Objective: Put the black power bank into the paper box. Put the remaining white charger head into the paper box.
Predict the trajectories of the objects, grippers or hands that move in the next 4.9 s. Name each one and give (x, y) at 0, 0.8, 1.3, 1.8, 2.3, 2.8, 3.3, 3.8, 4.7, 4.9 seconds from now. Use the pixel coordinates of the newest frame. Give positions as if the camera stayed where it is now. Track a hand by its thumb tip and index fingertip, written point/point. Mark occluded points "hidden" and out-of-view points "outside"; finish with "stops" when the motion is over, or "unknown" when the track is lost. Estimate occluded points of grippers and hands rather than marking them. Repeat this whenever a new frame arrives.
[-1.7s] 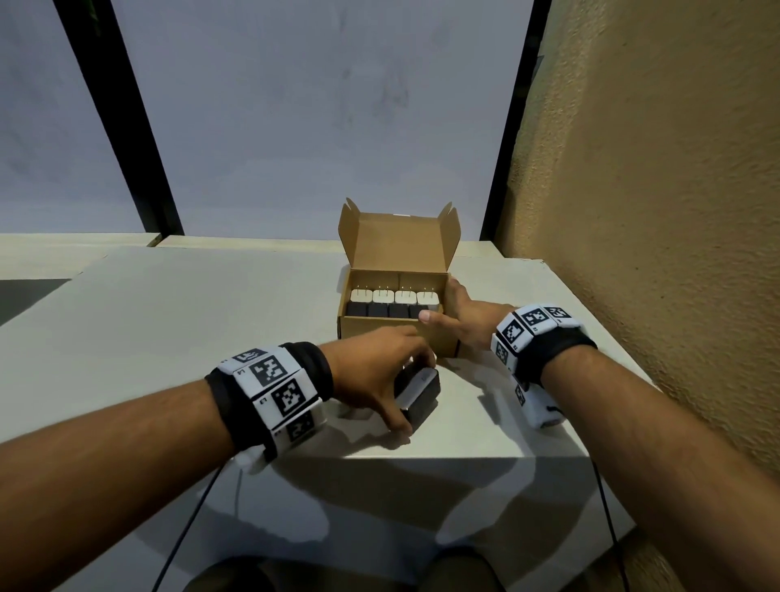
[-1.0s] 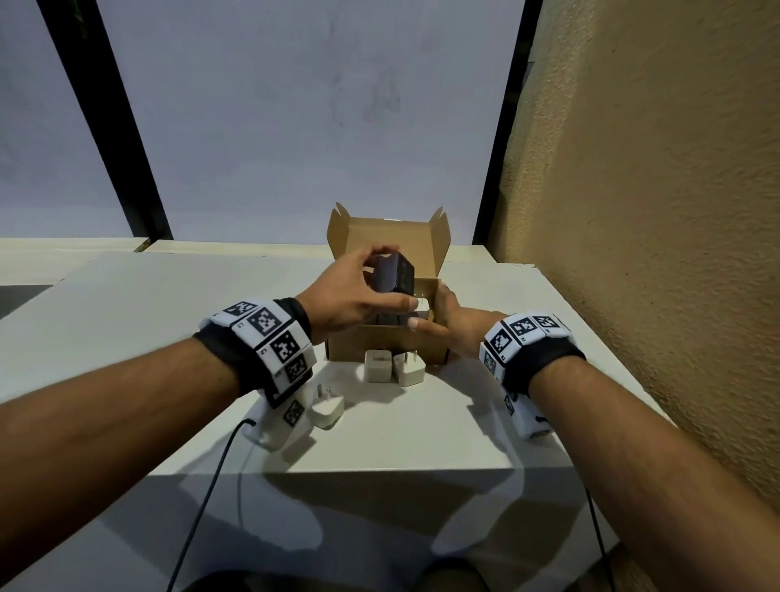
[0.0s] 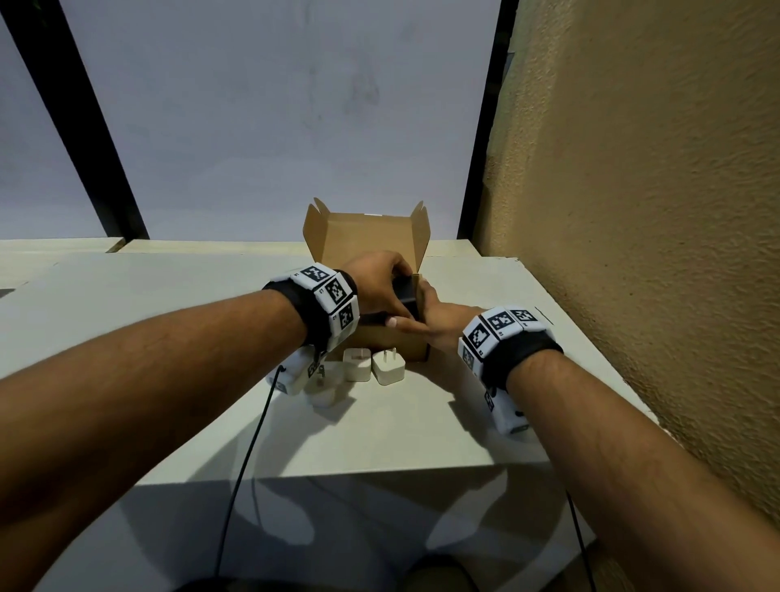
black power bank: (407, 295) (411, 309) stops
white charger head: (322, 389) (322, 389) (322, 389) (277, 405) (274, 376) (299, 286) (313, 279) (324, 293) stops
left hand: (416, 318)/(409, 273) (401, 318)/(413, 305) (397, 317)/(414, 293) (349, 378)/(349, 352) (339, 377)/(352, 370) (339, 299)/(343, 282) (326, 278)/(327, 266) (318, 284)/(331, 276) (318, 284)/(333, 274) (315, 285)/(330, 279)

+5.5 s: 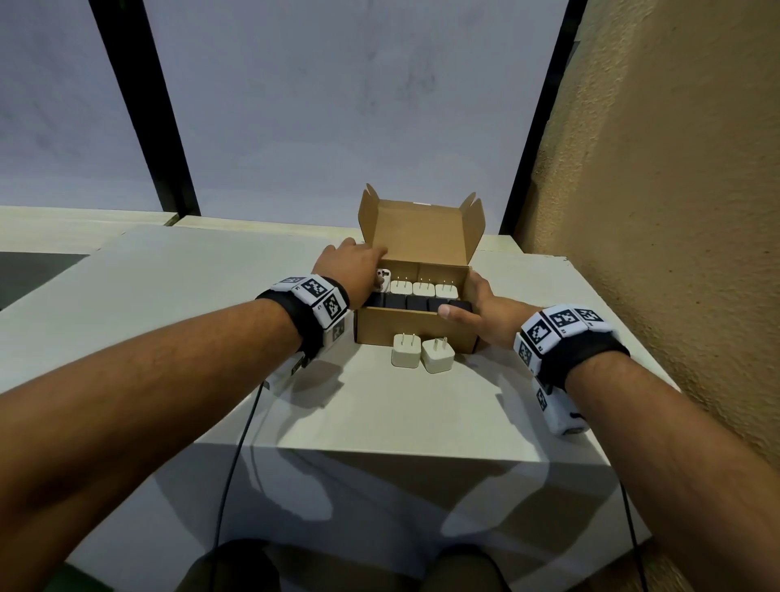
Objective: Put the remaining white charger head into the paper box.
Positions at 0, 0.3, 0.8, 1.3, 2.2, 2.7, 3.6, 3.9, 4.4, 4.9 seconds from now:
white charger head: (406, 350) (406, 350) (408, 358) (417, 350) (406, 282) stops
white charger head: (438, 355) (438, 355) (438, 355) (438, 355) (438, 355) (438, 355) (436, 362) (433, 365) (431, 363) (439, 295)
left hand: (375, 275)/(381, 251) (412, 317)/(411, 308) (411, 383)/(418, 348) (420, 364)/(435, 337) (394, 284)/(407, 270) (398, 284)/(402, 269) (433, 393)/(460, 353) (442, 398)/(444, 370) (436, 387)/(447, 349) (451, 314)/(448, 279)

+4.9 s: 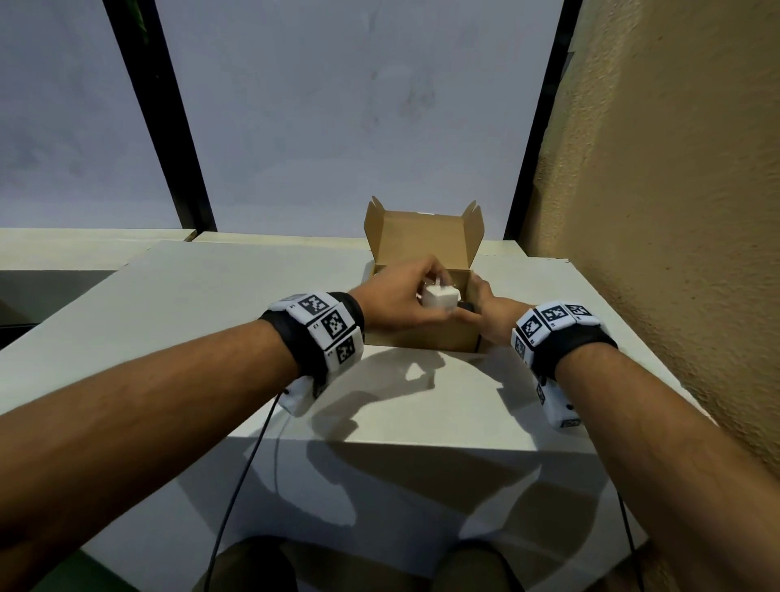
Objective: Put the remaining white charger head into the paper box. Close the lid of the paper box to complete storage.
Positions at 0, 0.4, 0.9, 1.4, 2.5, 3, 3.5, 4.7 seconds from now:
white charger head: (440, 297) (438, 259) (435, 274) (433, 288) (433, 288) (433, 288) hidden hidden
left hand: (451, 313)/(447, 281) (441, 264)/(438, 250) (438, 285)/(428, 272) (444, 262)/(437, 250) (359, 268)/(351, 230) (334, 289)/(362, 246) (324, 277)/(373, 277) (345, 301)/(381, 298)
right hand: (444, 307)/(474, 276) (434, 306)/(467, 271) (439, 308)/(469, 272) (435, 300)/(459, 273) (461, 267)/(488, 221) (496, 292)/(478, 253) (476, 275)/(477, 291) (461, 306)/(470, 312)

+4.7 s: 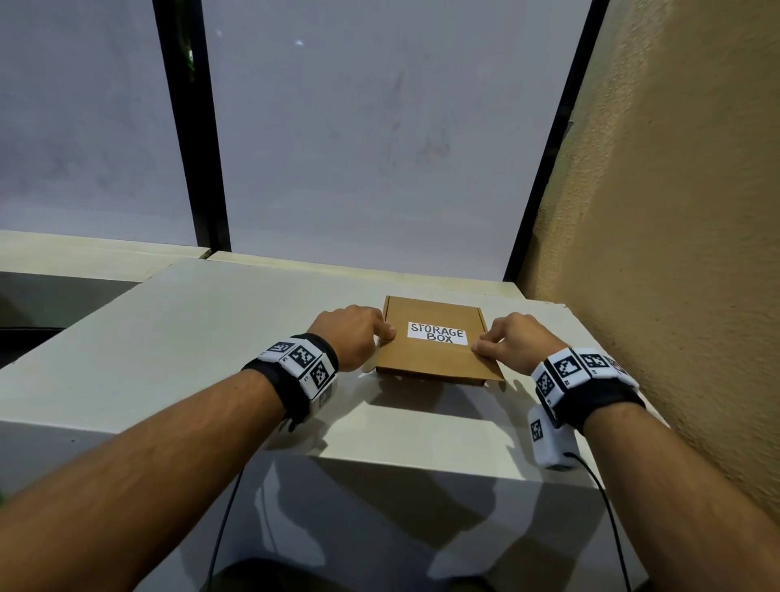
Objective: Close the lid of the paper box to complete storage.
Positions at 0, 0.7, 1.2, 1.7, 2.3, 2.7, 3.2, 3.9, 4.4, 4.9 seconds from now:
left hand: (366, 328)/(399, 328) (378, 343)/(382, 328) (385, 367)/(370, 345) (387, 366)/(384, 356) (391, 379)/(376, 334) (386, 381)/(392, 331) (383, 380)/(390, 336) (388, 372)/(398, 321) (388, 376)/(396, 325) (388, 373)/(396, 328)
right hand: (473, 341)/(480, 347) (475, 355)/(481, 346) (472, 371)/(485, 343) (475, 367)/(484, 348) (479, 375)/(485, 350) (484, 394)/(487, 334) (486, 389)/(472, 326) (478, 386)/(473, 312) (479, 390)/(472, 313) (475, 390)/(471, 322)

